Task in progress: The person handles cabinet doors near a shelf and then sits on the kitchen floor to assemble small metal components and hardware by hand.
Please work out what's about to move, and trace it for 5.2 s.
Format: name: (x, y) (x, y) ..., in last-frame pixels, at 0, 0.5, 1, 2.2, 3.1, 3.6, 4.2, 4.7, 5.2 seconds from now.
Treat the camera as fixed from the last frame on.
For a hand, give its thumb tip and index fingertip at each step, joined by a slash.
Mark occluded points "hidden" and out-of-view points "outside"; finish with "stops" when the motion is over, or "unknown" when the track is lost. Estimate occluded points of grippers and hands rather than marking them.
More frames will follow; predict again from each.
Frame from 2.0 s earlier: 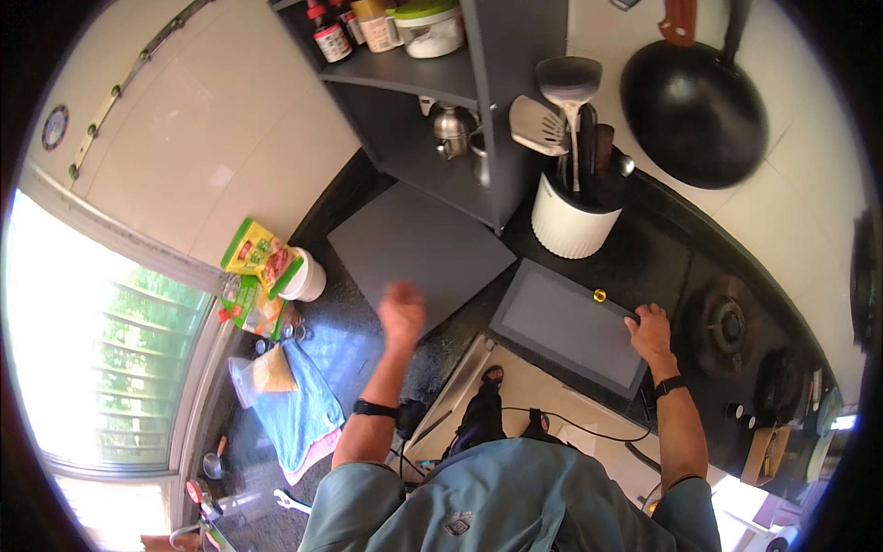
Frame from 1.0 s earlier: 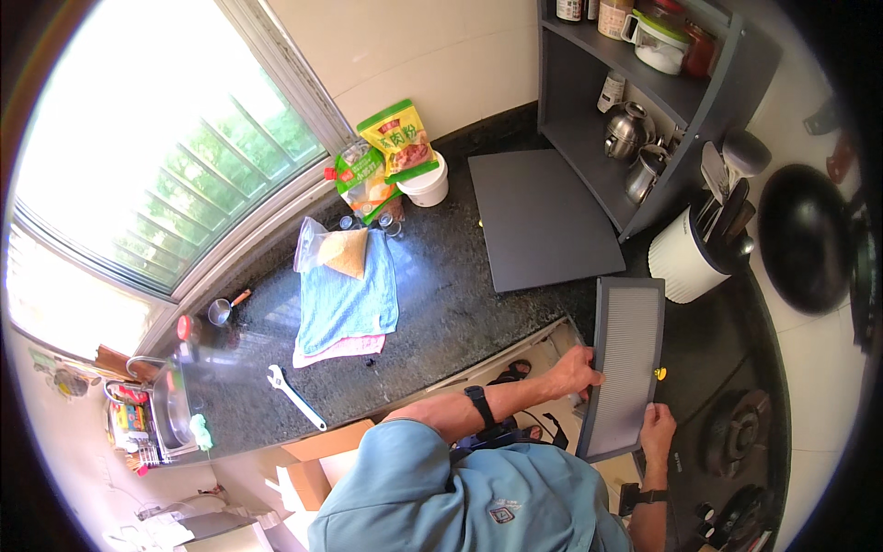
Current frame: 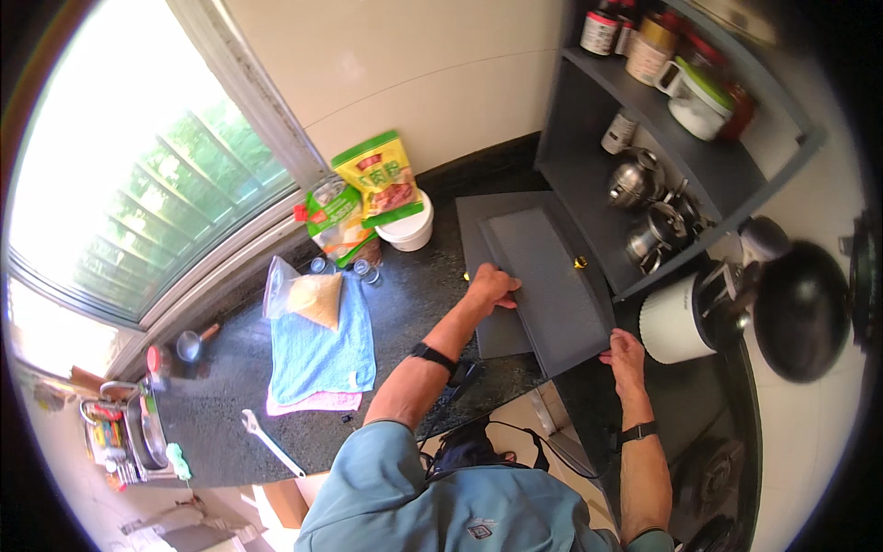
small gray cabinet door with ribbed pane and gold knob: (548, 287) (536, 263) (532, 267) (559, 368) (624, 402) (631, 401) stops
large solid gray cabinet door: (494, 259) (494, 259) (494, 282) (516, 406) (587, 446) (593, 440) stops
left hand: (516, 280)/(510, 285) (487, 265)/(469, 252) (477, 289)/(457, 281) (486, 404)/(481, 391) (562, 440)/(567, 438) (569, 447)/(568, 453) (589, 537)/(590, 531) outside outside
right hand: (611, 334)/(608, 330) (599, 326)/(597, 326) (588, 330)/(593, 340) (595, 447)/(588, 447) (612, 524)/(605, 522) outside outside outside outside

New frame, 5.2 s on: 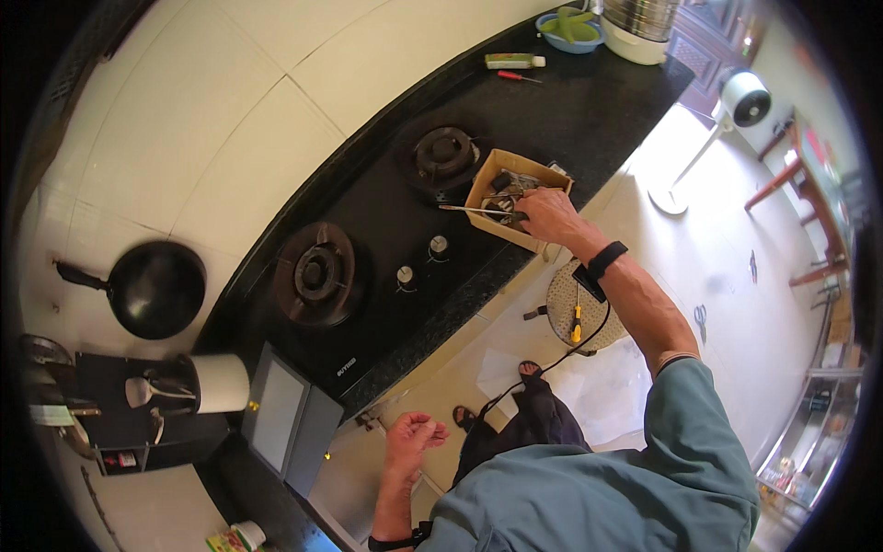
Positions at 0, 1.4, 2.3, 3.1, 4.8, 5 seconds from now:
silver adjustable wrench: outside outside outside outside hidden (578, 138)
left hand: (431, 422)/(430, 419) (427, 495)/(423, 494) outside outside (508, 474)/(500, 471) (500, 483)/(496, 479)
right hand: (526, 218)/(525, 209) (500, 385)/(487, 384) (479, 422)/(474, 418) (534, 411)/(539, 403) (597, 156)/(600, 152) (601, 217)/(603, 212)

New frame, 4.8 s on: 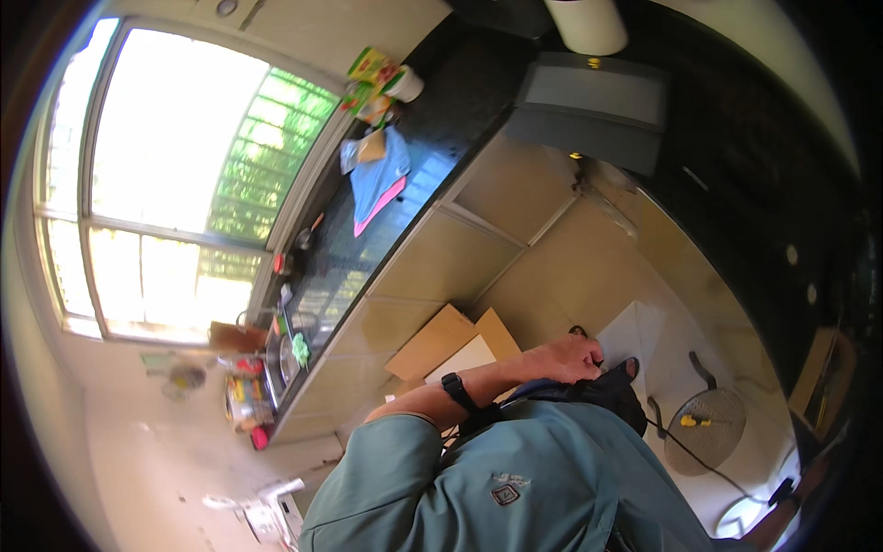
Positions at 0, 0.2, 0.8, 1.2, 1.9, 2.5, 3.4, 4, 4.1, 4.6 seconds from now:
small black part: (406, 196) (406, 196) (406, 196) (406, 196) (458, 181) (522, 165) hidden hidden hidden hidden
left hand: (597, 373)/(594, 361) (584, 364)/(582, 355) (296, 362)/(321, 346) (246, 319)/(267, 325) (412, 208)/(409, 209) (520, 172)/(528, 166) (831, 361)/(837, 359) (835, 367)/(839, 368) (831, 374)/(835, 372) (764, 482)/(767, 486)
right hand: (810, 461)/(810, 465) (775, 462)/(777, 463) (648, 326)/(651, 324) (563, 278)/(565, 275) (581, 226)/(586, 230) (573, 331)/(574, 335) (535, 427)/(531, 421) (520, 392)/(520, 386) (531, 396)/(531, 387) (543, 382)/(544, 372)

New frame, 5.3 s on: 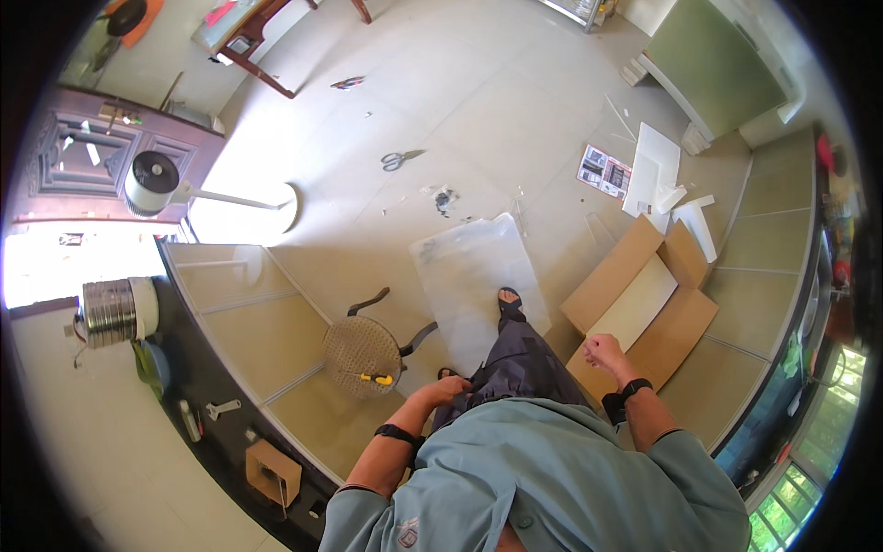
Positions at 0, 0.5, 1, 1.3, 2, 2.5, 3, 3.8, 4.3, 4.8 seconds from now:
left hand: (474, 396)/(473, 392) (492, 268)/(488, 272) (507, 168)/(504, 174) (503, 132)/(505, 138) (469, 85)/(470, 94) (469, 83)/(472, 104) (432, 72)/(437, 83) outside outside (505, 103)/(506, 108)
right hand: (588, 344)/(583, 350) (606, 265)/(607, 269) (606, 136)/(610, 145) (555, 83)/(559, 88) (498, 38)/(501, 45) (439, 24)/(444, 27) (412, 27)/(414, 31) outside outside (395, 57)/(397, 55)

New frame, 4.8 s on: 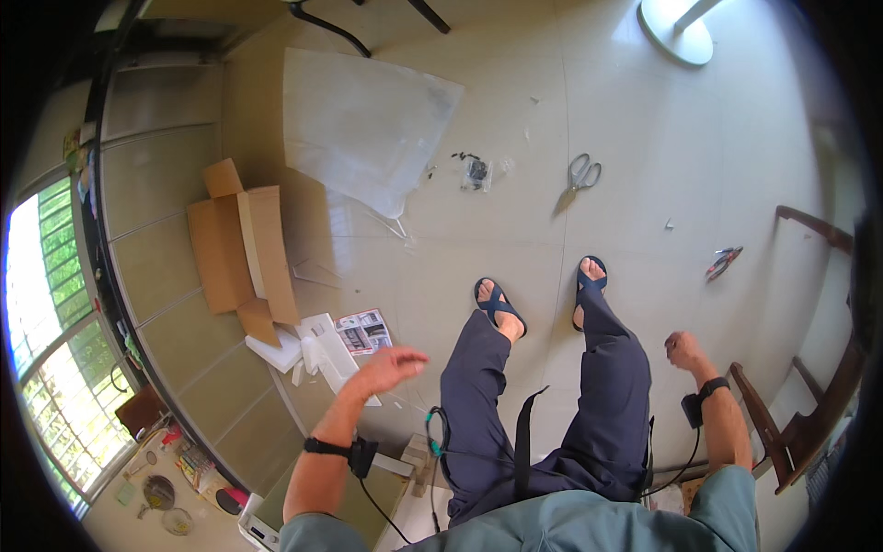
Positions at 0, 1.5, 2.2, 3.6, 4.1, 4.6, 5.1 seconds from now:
small metal L-bracket: (669, 224) (669, 224) hidden (468, 124) (473, 124) (479, 130) (474, 121)
small metal bolt: hidden hidden (543, 151) (464, 124) (470, 124) stops
left hand: (421, 369)/(426, 360) (432, 157)/(432, 151) (534, 140)/(539, 136) (454, 118)/(448, 109) (458, 117)/(453, 109) (459, 118)/(453, 110) (462, 127)/(450, 112)
right hand: (670, 345)/(669, 349) (688, 242)/(687, 240) (660, 219)/(660, 218) (479, 133)/(476, 128) (484, 137)/(481, 135) (484, 139)/(481, 136) (490, 128)/(487, 127)

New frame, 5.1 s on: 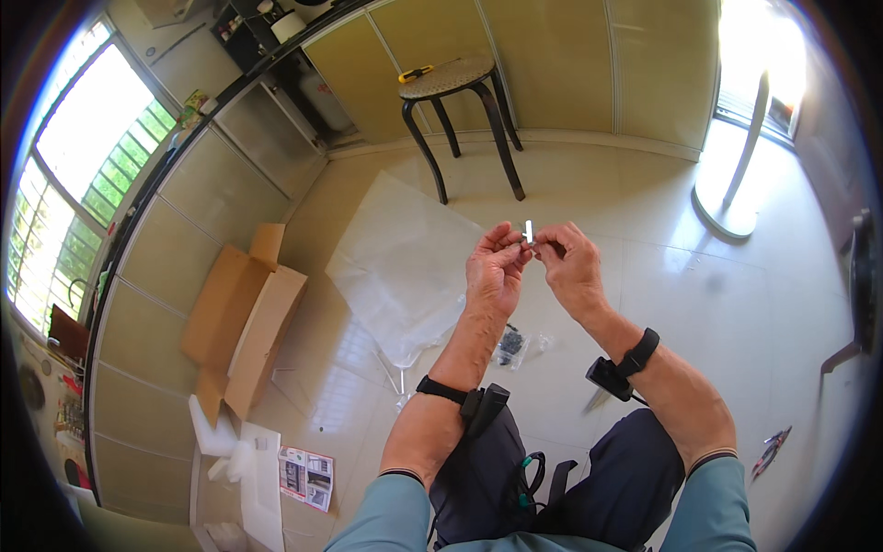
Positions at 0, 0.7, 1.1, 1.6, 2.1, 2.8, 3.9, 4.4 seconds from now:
small metal L-bracket: (528, 233) (537, 234) (537, 238) hidden hidden hidden (714, 334) (713, 341)
white translucent packing sheet: (403, 265) (403, 265) (403, 265) (403, 265) (403, 265) (403, 265) (400, 255) (333, 263)
left hand: (513, 243)/(505, 223) (527, 247)/(520, 228) (520, 250)/(514, 237) (537, 260)/(526, 236) (569, 268)/(555, 230) (597, 268)/(594, 237) (361, 305)/(365, 302) (237, 279)/(232, 275)
right hand: (543, 244)/(540, 241) (539, 242)/(535, 240) (540, 250)/(536, 247) (545, 266)/(546, 266) (573, 264)/(573, 262) (630, 237)/(630, 237) (657, 343)/(653, 340) (659, 346)/(658, 344)

